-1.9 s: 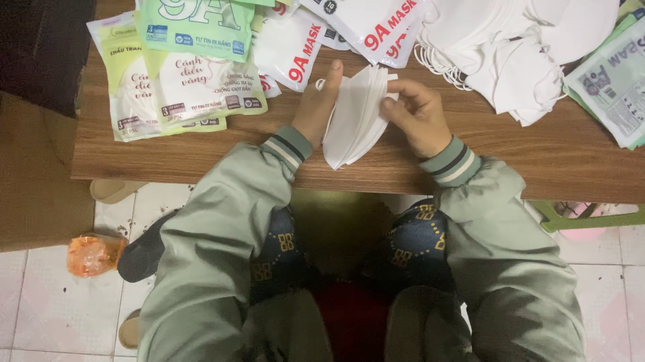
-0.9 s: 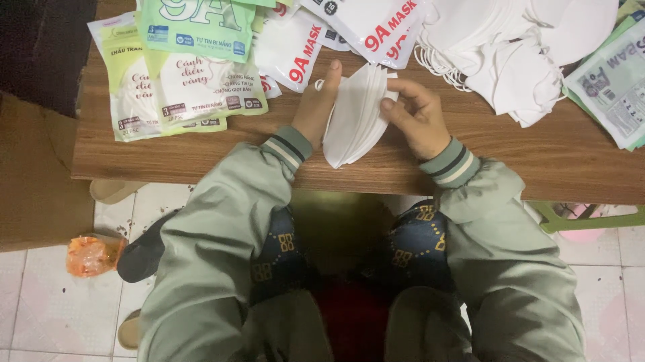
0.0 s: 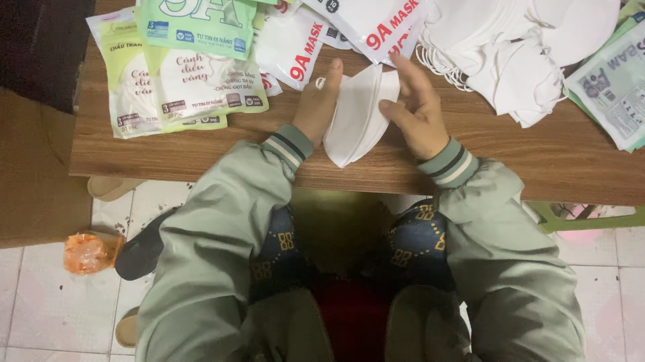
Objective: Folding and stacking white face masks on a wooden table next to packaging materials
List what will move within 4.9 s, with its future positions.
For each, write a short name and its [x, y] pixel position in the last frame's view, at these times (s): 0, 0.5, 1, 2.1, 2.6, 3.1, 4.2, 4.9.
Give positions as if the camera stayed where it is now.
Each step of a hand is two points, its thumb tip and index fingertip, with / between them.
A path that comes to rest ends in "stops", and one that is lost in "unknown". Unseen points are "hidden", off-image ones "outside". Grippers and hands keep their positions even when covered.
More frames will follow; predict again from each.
small stack of folded white masks: [357, 114] [356, 117] [357, 121] [357, 122] [357, 120] [357, 121] [360, 129] [374, 99]
left hand: [338, 61]/[348, 91] [340, 62]/[337, 96] [342, 62]/[337, 98] [343, 64]/[334, 97] [342, 63]/[336, 99] [342, 64]/[333, 99] [384, 119]/[368, 90] [374, 129]/[367, 92]
right hand: [381, 103]/[394, 57] [385, 99]/[381, 88] [383, 105]/[384, 91] [386, 104]/[381, 90] [386, 102]/[379, 90] [383, 106]/[380, 91] [368, 132]/[367, 118] [380, 119]/[383, 98]

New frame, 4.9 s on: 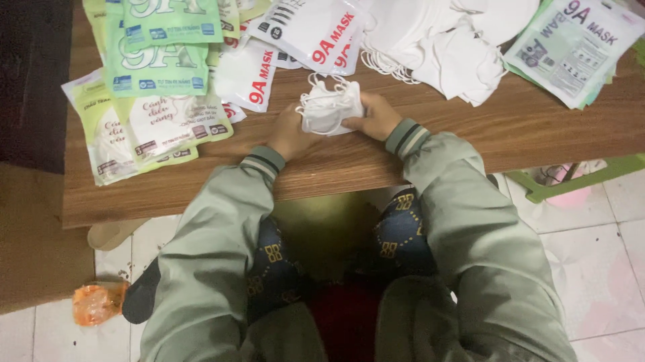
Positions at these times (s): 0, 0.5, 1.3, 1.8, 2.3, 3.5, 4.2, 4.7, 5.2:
small stack of folded white masks: [331, 107] [340, 108] [234, 68] [240, 61] [251, 61] [369, 74] [366, 116] [368, 120] hidden
purple-lettered 9A mask pouch: [572, 48] [572, 48] [571, 41] [468, 69] [336, 105] [310, 113] [290, 110] [303, 128] [298, 122]
left hand: [335, 133]/[323, 102] [324, 126]/[329, 107] [248, 95]/[243, 87] [253, 89]/[248, 83] [260, 88]/[253, 87] [359, 144]/[358, 130] [342, 109]/[334, 102] [350, 126]/[352, 100] [364, 133]/[364, 108]
right hand: [340, 123]/[339, 105] [369, 110]/[369, 90] [556, 110]/[561, 96] [504, 57]/[505, 16] [282, 124]/[288, 95] [375, 66]/[374, 39] [368, 112]/[359, 90] [363, 107]/[357, 102] [343, 111]/[327, 121]

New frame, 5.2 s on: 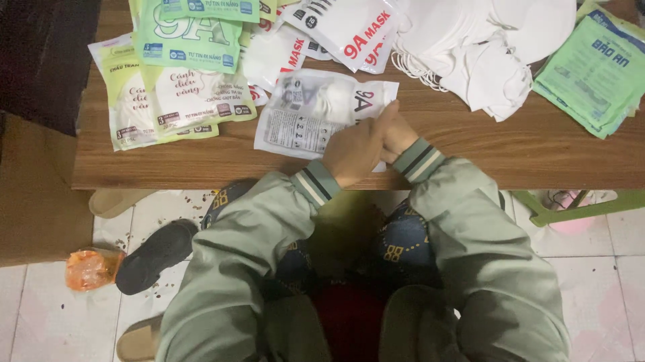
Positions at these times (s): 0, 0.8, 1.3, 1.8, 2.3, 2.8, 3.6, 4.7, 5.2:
purple-lettered 9A mask pouch: [321, 114] [371, 131] [354, 72] [322, 37] [333, 14] stops
stack of white masks with ear loops: [435, 28] [435, 28] [435, 28] [435, 28] [435, 28] [435, 28] outside [408, 127] [408, 127]
thin bunch of white masks: hidden hidden hidden hidden hidden hidden [412, 56] [417, 47] [448, 22]
left hand: [384, 134]/[387, 109] [373, 109]/[360, 74] [298, 52]/[304, 61] [260, 41]/[261, 38] [303, 59]/[294, 44] [323, 69]/[326, 70] [348, 88]/[347, 93] stops
right hand: [365, 110]/[346, 118] [359, 101]/[352, 93] [456, 45]/[463, 42] [352, 72]/[350, 62] [356, 37]/[353, 50] [446, 21]/[463, 7] [439, 16]/[456, 4] [395, 67]/[422, 40] [453, 37]/[454, 19]

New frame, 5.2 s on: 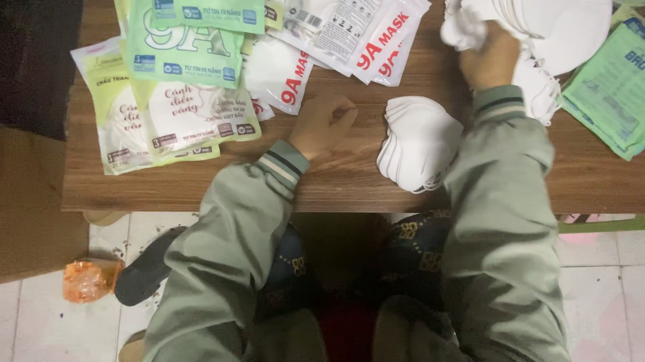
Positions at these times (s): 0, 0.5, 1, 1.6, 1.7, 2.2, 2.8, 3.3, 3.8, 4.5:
thin bunch of white masks: [464, 28] [459, 105] [434, 138] [434, 138] [434, 138] [434, 138] [434, 138] hidden hidden hidden
large stack of white masks: [514, 14] [514, 14] [514, 14] [514, 14] [514, 14] outside [581, 10] [356, 169] [356, 158] [503, 133]
left hand: [353, 112]/[353, 116] [360, 119]/[360, 119] [360, 122]/[363, 121] [360, 127]/[358, 130] [363, 128]/[359, 132] [364, 130]/[364, 133] [363, 111]/[364, 110] [379, 142]/[385, 116] [373, 124]/[374, 105] [381, 125]/[373, 125]
right hand: [469, 48]/[471, 28] [459, 150]/[460, 118] [434, 148]/[435, 124] [471, 39]/outside [464, 58]/outside [516, 22]/outside outside [390, 116]/[385, 68] [451, 85]/[399, 81] [517, 90]/[544, 71]

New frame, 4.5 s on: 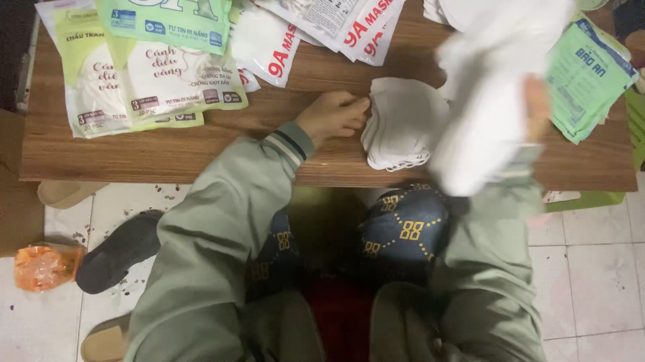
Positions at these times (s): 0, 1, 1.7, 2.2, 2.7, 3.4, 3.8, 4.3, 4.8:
stack of white masks with ear loops: [403, 126] [419, 124] [465, 121] [477, 104] stops
single folded white mask: hidden hidden hidden [486, 76] [498, 61] [363, 117] [356, 135] [353, 128] [342, 86]
single folded white mask: hidden hidden hidden hidden hidden hidden [467, 89] [474, 80] [371, 121]
left hand: [374, 100]/[363, 105] [420, 126]/[402, 106] [434, 159]/[445, 130] [382, 141]/[381, 123] [386, 107]/[379, 95] [356, 95]/[357, 79] [361, 106]/[357, 93] [353, 93]/[347, 102] [341, 64]/[347, 71]
right hand: [494, 75]/[516, 61] [421, 103]/[434, 97] [460, 101]/[460, 96] [484, 86]/[498, 89] [552, 33]/[562, 62] [465, 68]/[475, 66] [449, 80]/[473, 52] [494, 50]/[503, 41] [387, 88]/[389, 82]

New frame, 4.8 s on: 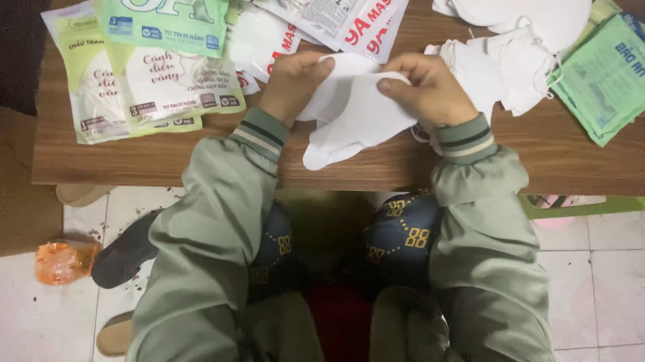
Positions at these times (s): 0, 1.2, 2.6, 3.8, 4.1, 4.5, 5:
single folded white mask: [333, 82] [324, 61] [345, 108] [347, 101] stops
single folded white mask: [363, 119] [338, 133] [347, 111] [349, 103] stops
left hand: [331, 60]/[338, 66] [306, 44]/[314, 41] [338, 70]/[346, 78] [340, 74]/[324, 91] [341, 78]/[338, 92] [342, 76]/[331, 93] [342, 75]/[336, 92]
right hand: [379, 83]/[381, 77] [339, 104]/[353, 86] [362, 88]/[368, 83] [489, 39]/[494, 25] [468, 74]/[467, 39] [475, 65]/[485, 40] [483, 58]/[486, 54]

